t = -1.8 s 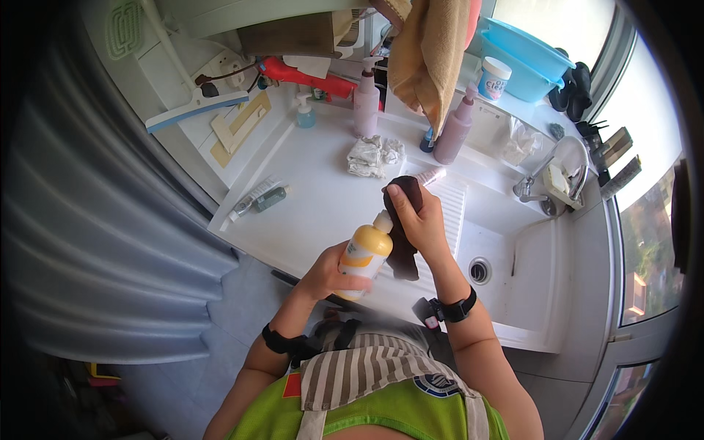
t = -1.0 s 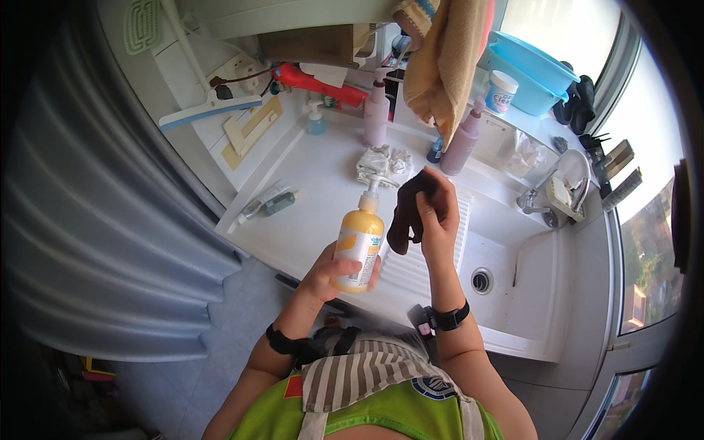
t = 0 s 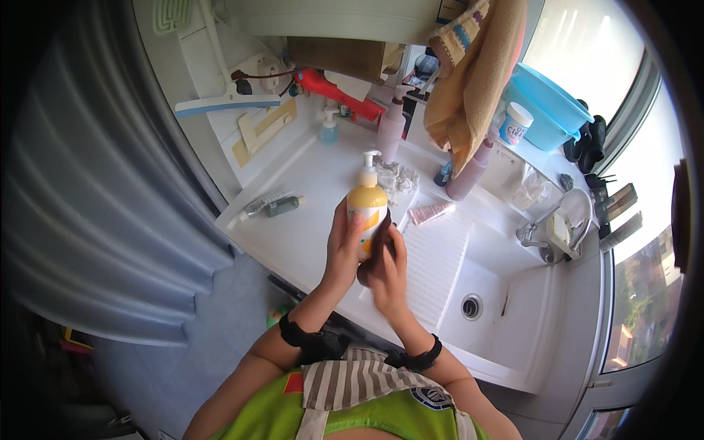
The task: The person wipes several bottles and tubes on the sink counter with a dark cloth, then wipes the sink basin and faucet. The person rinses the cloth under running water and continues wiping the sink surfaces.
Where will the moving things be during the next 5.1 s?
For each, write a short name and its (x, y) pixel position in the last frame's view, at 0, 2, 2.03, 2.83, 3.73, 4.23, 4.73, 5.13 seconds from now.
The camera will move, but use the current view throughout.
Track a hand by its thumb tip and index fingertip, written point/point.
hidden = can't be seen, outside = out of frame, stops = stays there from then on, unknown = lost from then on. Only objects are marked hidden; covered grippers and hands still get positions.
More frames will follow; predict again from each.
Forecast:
yellow pump bottle: (366, 213) (317, 162) (314, 153) (313, 132) stops
dark brown cloth: (378, 242) (395, 267) (402, 269) (461, 272) (472, 292) (466, 250) (341, 216) (355, 212)
light pink pump bottle: (391, 131) (391, 131) (391, 131) (391, 131) (379, 125) (354, 218) (339, 255) (336, 257)
left hand: (355, 215)/(359, 197) (328, 194)/(325, 161) (324, 183)/(322, 154) (326, 143)/(309, 130) (388, 148)/(371, 126) (359, 247)/(349, 207) (353, 277)/(337, 241) (351, 280)/(335, 245)
right hand: (373, 269)/(378, 241) (388, 241)/(383, 252) (398, 245)/(392, 255) (469, 250)/(466, 248) (488, 299)/(494, 303) (497, 245)/(477, 215) (342, 235)/(336, 208) (347, 211)/(360, 187)

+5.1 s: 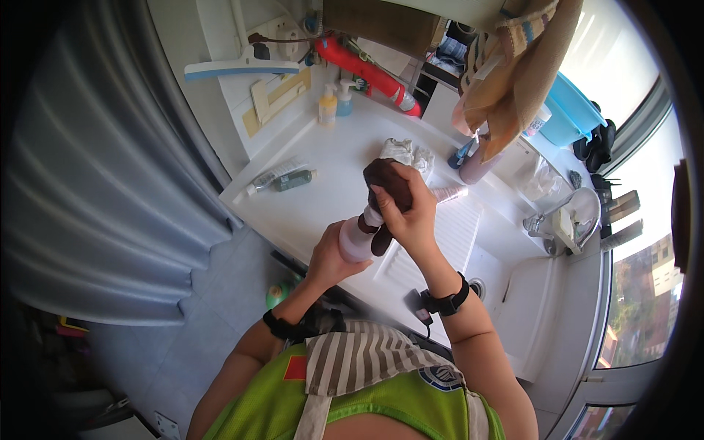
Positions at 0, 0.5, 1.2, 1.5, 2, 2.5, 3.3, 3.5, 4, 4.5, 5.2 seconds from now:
dark brown cloth: (386, 191) (392, 212) (403, 212) (421, 233) (397, 239) (402, 236) (403, 208) (399, 206) (373, 200) (376, 204) (425, 250)
light pink pump bottle: (357, 236) (362, 237) (376, 237) (378, 227) (368, 232) (375, 225) (377, 215) (378, 217) (382, 222) (385, 225) (389, 232)
left hand: (368, 261)/(353, 223) (372, 260)/(356, 221) (376, 260)/(362, 221) (381, 252)/(358, 215) (374, 256)/(361, 213) (352, 239)/(356, 198) (387, 241)/(362, 203) (388, 245)/(367, 202) (381, 255)/(391, 222) (383, 256)/(393, 220) (386, 262)/(392, 216)
right hand: (377, 189)/(392, 165) (393, 227)/(401, 204) (422, 234)/(414, 209) (420, 232)/(431, 215) (395, 225)/(382, 212) (392, 209)/(385, 194) (403, 222)/(393, 207) (392, 212)/(377, 201) (388, 213)/(371, 203) (391, 220)/(379, 214) (423, 254)/(414, 241)

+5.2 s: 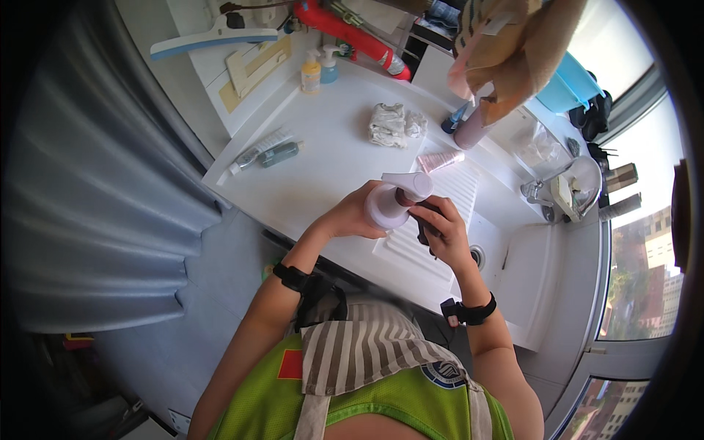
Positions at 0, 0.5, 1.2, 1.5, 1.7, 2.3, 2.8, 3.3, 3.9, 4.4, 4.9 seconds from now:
dark brown cloth: (427, 221) (440, 228) (386, 264) (395, 187) (403, 144) (387, 244) (378, 222) (387, 201) (355, 242) (367, 218) (444, 210)
light pink pump bottle: (388, 205) (399, 200) (392, 189) (415, 191) (418, 207) (374, 218) (377, 187) (386, 205) (278, 139) (335, 103) (328, 53)
left hand: (385, 235)/(388, 186) (376, 199)/(375, 166) (339, 167)/(349, 144) (361, 196)/(358, 146) (360, 207)/(356, 151) (286, 189)/(352, 152) (347, 190)/(300, 135) (362, 226)/(331, 158) (328, 218)/(285, 153) (359, 159)/(332, 117) (352, 81)/(324, 62)
right hand: (424, 226)/(414, 212) (456, 216)/(447, 197) (382, 270)/(375, 260) (381, 195)/(383, 169) (397, 155)/(399, 121) (363, 258)/(353, 208) (349, 237)/(372, 176) (371, 202)/(389, 161) (342, 193)/(327, 200) (378, 164)/(351, 183) (445, 184)/(438, 197)

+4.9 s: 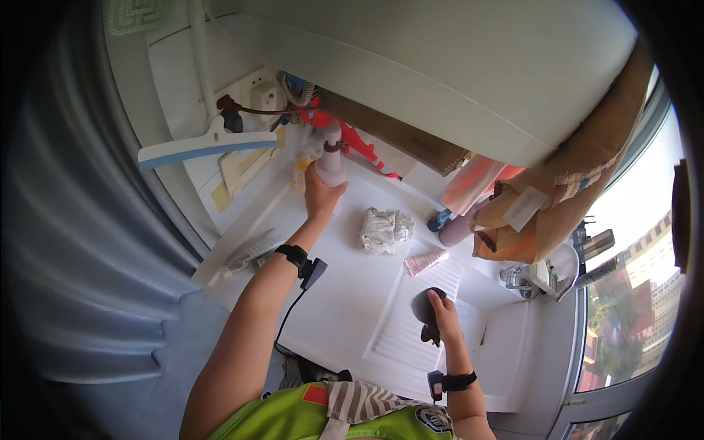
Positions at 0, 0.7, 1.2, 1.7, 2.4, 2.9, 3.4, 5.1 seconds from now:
dark brown cloth: (429, 313) (447, 325) (497, 254) (481, 232) (488, 338) (465, 322) (429, 284) (449, 332)
light pink pump bottle: (329, 167) (330, 156) (338, 172) stops
mauve pump bottle: (458, 229) (458, 229) (458, 229) (455, 231) (453, 346) (410, 353) (345, 257) (327, 274)
left hand: (346, 184)/(318, 161) (346, 171)/(316, 148) (335, 207)/(312, 180) (281, 301)/(263, 283) (408, 352)/(422, 306) (393, 341)/(434, 333) (329, 246)/(357, 231) (322, 271)/(340, 253)
right hand: (431, 291)/(423, 300) (452, 316)/(446, 300) (496, 225)/(497, 224) (477, 199)/(484, 198) (485, 338)/(476, 316) (466, 317)/(434, 281) (441, 270)/(431, 255) (481, 334)/(461, 315)

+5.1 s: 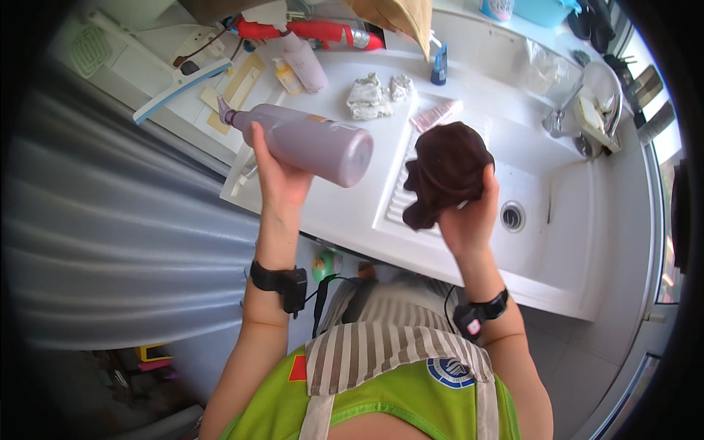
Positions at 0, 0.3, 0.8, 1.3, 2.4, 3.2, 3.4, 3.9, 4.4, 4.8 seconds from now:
dark brown cloth: (445, 170) (379, 158) (390, 134) (406, 126) (353, 99) (349, 182) (358, 167) (357, 163) (329, 102) (352, 136)
mauve pump bottle: (305, 143) (313, 134) (314, 143) (319, 143) (330, 146) (342, 157) (338, 149) (342, 142) (355, 159) (336, 134)
left hand: (250, 123)/(288, 112) (268, 124)/(304, 105) (275, 145)/(285, 125) (260, 135)/(296, 118) (280, 155)/(288, 128) (332, 191)/(293, 136) (314, 160)/(280, 125) (363, 185)/(290, 126) (349, 191)/(322, 122) (308, 146)/(285, 117)
right hand: (495, 171)/(458, 146) (346, 199)/(345, 169) (394, 115)/(381, 110) (457, 79)/(408, 68) (379, 50)/(365, 45) (326, 104)/(312, 95) (346, 113)/(338, 86) (352, 128)/(350, 92) (347, 103)/(343, 89) (348, 107)/(356, 82)

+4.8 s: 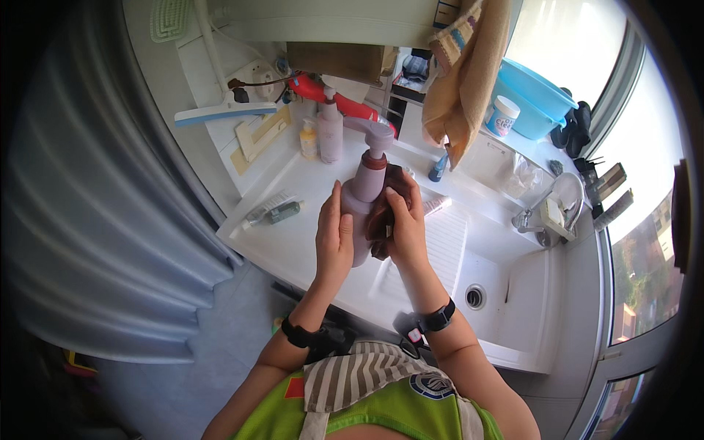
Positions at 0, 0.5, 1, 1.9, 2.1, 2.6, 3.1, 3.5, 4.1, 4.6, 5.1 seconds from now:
dark brown cloth: (385, 214) (388, 227) (406, 214) (387, 208) (396, 207) (368, 204) (403, 231) (373, 224) (366, 254) (379, 220) (371, 289)
mauve pump bottle: (361, 209) (358, 221) (345, 230) (361, 237) (347, 227) (336, 211) (325, 226) (335, 218) (328, 218) (353, 236) (333, 232)
left hand: (352, 214)/(337, 184) (381, 265)/(338, 194) (339, 242)/(342, 198) (367, 263)/(352, 199) (326, 239)/(342, 192) (353, 231)/(327, 189) (295, 217)/(318, 187) (329, 212)/(341, 191) (343, 224)/(305, 192) (363, 255)/(331, 190) (289, 234)/(320, 176)
right hand: (391, 192)/(396, 172) (382, 205)/(383, 179) (420, 201)/(413, 181) (387, 198)/(395, 172) (412, 183)/(407, 174) (365, 209)/(371, 185) (402, 215)/(403, 197) (385, 205)/(379, 169) (364, 277)/(364, 237) (383, 183)/(350, 171) (377, 236)/(348, 233)

